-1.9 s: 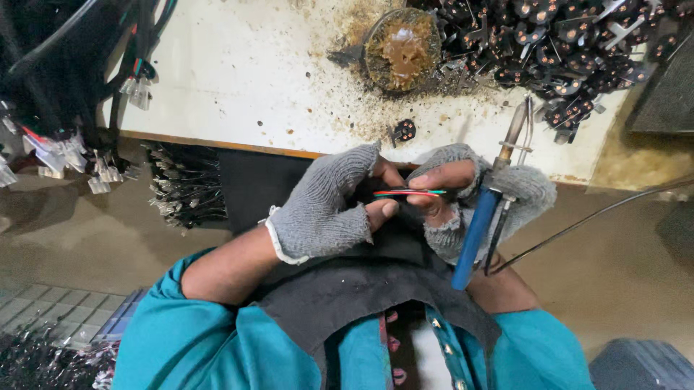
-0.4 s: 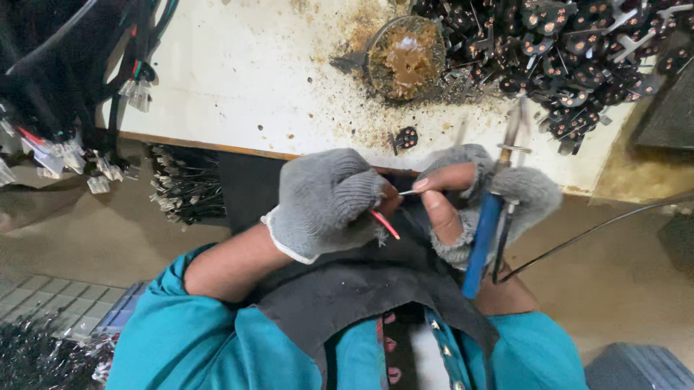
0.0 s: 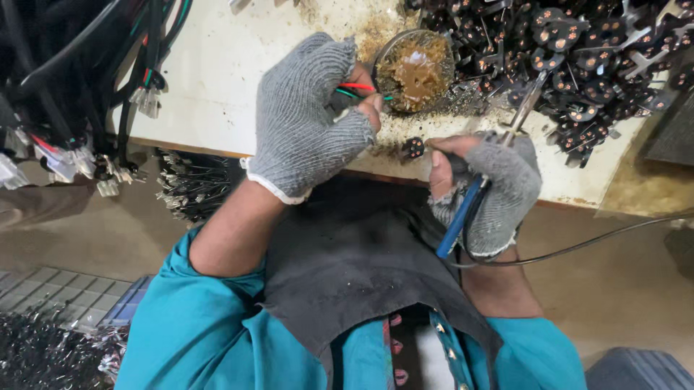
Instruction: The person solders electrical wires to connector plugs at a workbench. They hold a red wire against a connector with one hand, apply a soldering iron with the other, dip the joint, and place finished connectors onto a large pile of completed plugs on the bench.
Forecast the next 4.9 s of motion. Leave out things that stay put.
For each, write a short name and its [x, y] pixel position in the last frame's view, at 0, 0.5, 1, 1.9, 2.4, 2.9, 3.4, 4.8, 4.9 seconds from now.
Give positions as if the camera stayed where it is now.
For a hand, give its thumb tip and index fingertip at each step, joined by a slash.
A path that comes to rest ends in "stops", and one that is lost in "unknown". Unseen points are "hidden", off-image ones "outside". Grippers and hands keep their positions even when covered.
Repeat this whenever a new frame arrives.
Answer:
blue-handled soldering iron: [485, 173] [461, 173] [496, 204] [449, 226] [445, 226] [441, 223] [452, 227] [498, 191] [482, 187]
black cable with red and green wires: [349, 90] [364, 83] [388, 171] [392, 167] stops
left hand: [372, 104]/[354, 97] [388, 96]/[370, 86] [393, 182]/[388, 168] [394, 181]/[387, 158] [395, 179]/[388, 151] [395, 172]/[394, 144] [393, 176]/[383, 155] stops
right hand: [438, 148]/[439, 145] [424, 160]/[428, 159] [455, 227]/[456, 183] [422, 220]/[432, 204] [423, 212]/[431, 216] [421, 197]/[430, 211] [425, 216]/[433, 203] [462, 174]/[478, 162] [451, 164]/[470, 142]

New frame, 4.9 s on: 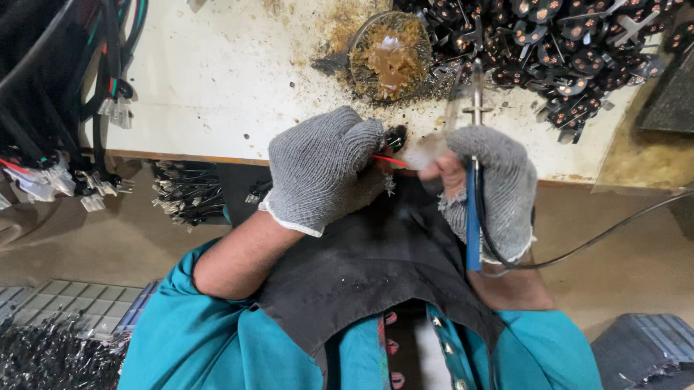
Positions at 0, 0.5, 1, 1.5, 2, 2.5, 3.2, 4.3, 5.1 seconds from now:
blue-handled soldering iron: [475, 173] [483, 174] [473, 169] [476, 167] [493, 177] [489, 183] [480, 210] [510, 170] [483, 198]
black cable with red and green wires: [382, 158] [383, 157] [380, 167] [402, 167] [398, 170] [391, 188] [376, 203] [326, 60] [349, 213]
round black connector plug: [396, 136] [394, 136] [400, 139] [407, 140] [414, 150] [395, 138] [365, 142] outside [384, 168]
left hand: [384, 169]/[367, 150] [383, 165]/[377, 139] [386, 180]/[381, 155] [390, 170]/[385, 161] [388, 176]/[384, 166] [385, 199]/[376, 192] [385, 216]/[373, 209] [357, 67]/[339, 68] [379, 226]/[363, 218]
right hand: [441, 152]/[459, 128] [416, 143]/[425, 138] [402, 161]/[418, 152] [403, 171]/[420, 156] [414, 178]/[426, 167] [412, 194]/[419, 183] [400, 210]/[410, 199] [440, 143]/[451, 131] [412, 184]/[427, 159]

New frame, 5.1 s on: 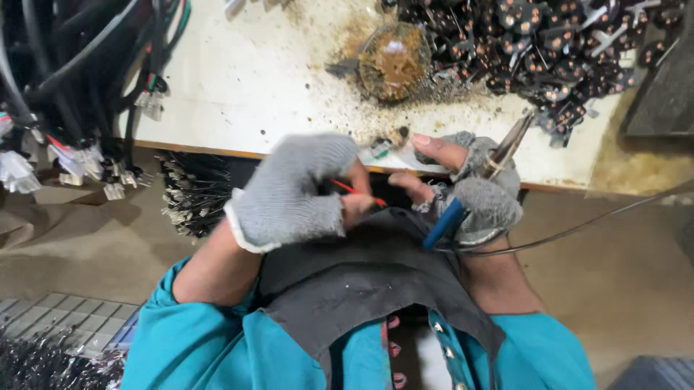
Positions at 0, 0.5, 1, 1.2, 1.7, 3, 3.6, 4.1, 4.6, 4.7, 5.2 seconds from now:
blue-handled soldering iron: [475, 186] [441, 178] [451, 159] [450, 161] [460, 188] [448, 207] [441, 210] [448, 203] [546, 114] [546, 144] [452, 166]
black cable with red and green wires: [347, 187] [385, 205] [385, 138] stops
round black connector plug: [381, 146] [400, 179] [393, 131] [394, 131] [396, 136] [396, 131] [396, 129] [394, 132] stops
left hand: [374, 200]/[360, 193] [379, 224]/[373, 210] [380, 157]/[374, 132] [381, 162]/[376, 132] [381, 157]/[375, 141] [385, 147]/[381, 129] [385, 154]/[384, 124] [383, 154]/[381, 128] [386, 146]/[380, 136] [385, 150]/[380, 136] [382, 156]/[378, 136]
right hand: [408, 174]/[423, 149] [405, 166]/[403, 161] [402, 148]/[413, 131] [407, 157]/[412, 129] [411, 203]/[431, 155] [423, 196]/[425, 184] [416, 205]/[419, 191] [418, 189]/[425, 177] [506, 78]/[516, 75] [478, 112]/[489, 112] [423, 140]/[424, 132]

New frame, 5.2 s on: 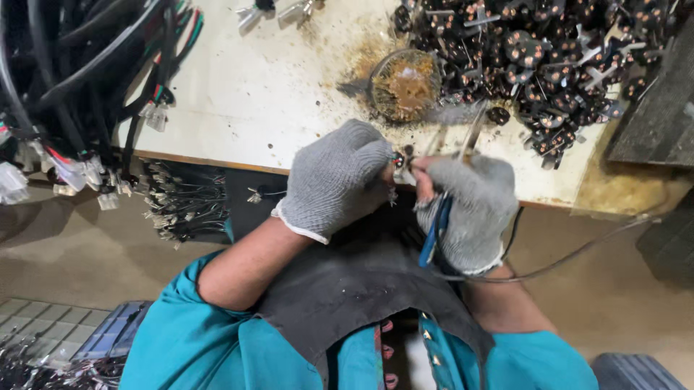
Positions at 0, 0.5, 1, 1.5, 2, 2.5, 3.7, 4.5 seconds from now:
blue-handled soldering iron: [452, 190] [438, 176] [466, 185] [495, 192] [458, 182] [475, 172] [502, 223] [490, 228]
black cable with red and green wires: [390, 164] [388, 163] [391, 159] [371, 174] hidden hidden hidden hidden
round black connector plug: [399, 160] [398, 159] [401, 157] [435, 159] hidden hidden hidden hidden
black cable with red and green wires: hidden hidden hidden hidden hidden [158, 81] [396, 213] [393, 204]
round black connector plug: hidden [429, 133] [430, 136] [430, 136] [429, 141] [428, 147] [423, 149] [423, 149]
left hand: [386, 178]/[384, 160] [385, 177]/[380, 164] [384, 169]/[379, 161] [354, 197]/[356, 154] unknown
right hand: [425, 164]/[427, 157] [414, 162]/[427, 158] [421, 163]/[432, 156] [435, 175]/[446, 148] [437, 158]/[436, 150] [435, 148]/[439, 142] [423, 212]/[424, 195] [416, 228]/[423, 223]

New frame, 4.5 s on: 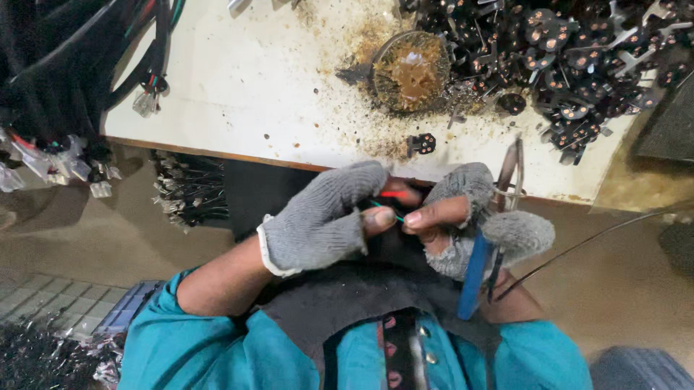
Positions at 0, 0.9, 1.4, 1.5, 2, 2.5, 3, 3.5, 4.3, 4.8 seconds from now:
blue-handled soldering iron: [488, 230] [486, 208] [495, 160] [488, 164] [454, 181] [463, 218] [448, 225] [434, 221] stops
black cable with red and green wires: [385, 202] [383, 192] [360, 78] [360, 80] [362, 167] [389, 159] [393, 157] stops
round black connector plug: [424, 143] [424, 143] [424, 143] [424, 143] [402, 149] stops
left hand: [385, 220]/[395, 188] [395, 207]/[388, 192] [382, 88]/[363, 77] [383, 89]/[364, 79] [375, 167]/[369, 158] [384, 179]/[385, 155] [383, 178]/[380, 151] [385, 173]/[388, 142] [387, 178]/[386, 144] [389, 179]/[384, 145]
right hand: [410, 226]/[419, 222] [401, 197]/[409, 192] [452, 139]/[454, 133] [446, 146]/[451, 146] [410, 164]/[430, 173] [435, 227]/[453, 187] [426, 214]/[434, 201] [417, 206]/[427, 215] [413, 205]/[425, 224] [420, 218]/[426, 214]

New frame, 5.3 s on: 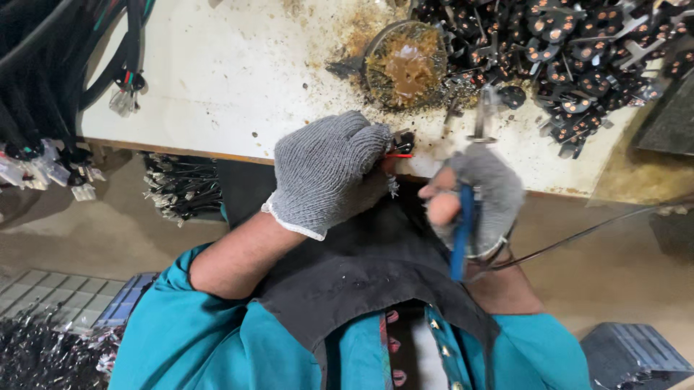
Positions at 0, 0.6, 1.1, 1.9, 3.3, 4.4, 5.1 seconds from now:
blue-handled soldering iron: [470, 190] [478, 169] [491, 196] [483, 206] [487, 192] [450, 176] [444, 222]
black cable with red and green wires: [393, 155] [390, 157] [400, 188] [385, 205] [355, 182] [390, 154] [389, 151]
round black connector plug: [402, 142] [403, 141] [411, 177] [384, 148] [385, 135] [395, 144] [396, 143]
left hand: [387, 171]/[381, 146] [395, 171]/[388, 144] [370, 198]/[389, 179] [381, 219]/[376, 203] [379, 184]/[360, 181] [380, 170]/[378, 148] [383, 163]/[379, 150]
right hand: [429, 181]/[438, 179] [413, 160]/[454, 148] [418, 192]/[425, 184] [402, 205]/[412, 194] [413, 173]/[436, 151] [423, 155]/[421, 144] [418, 205]/[436, 219]

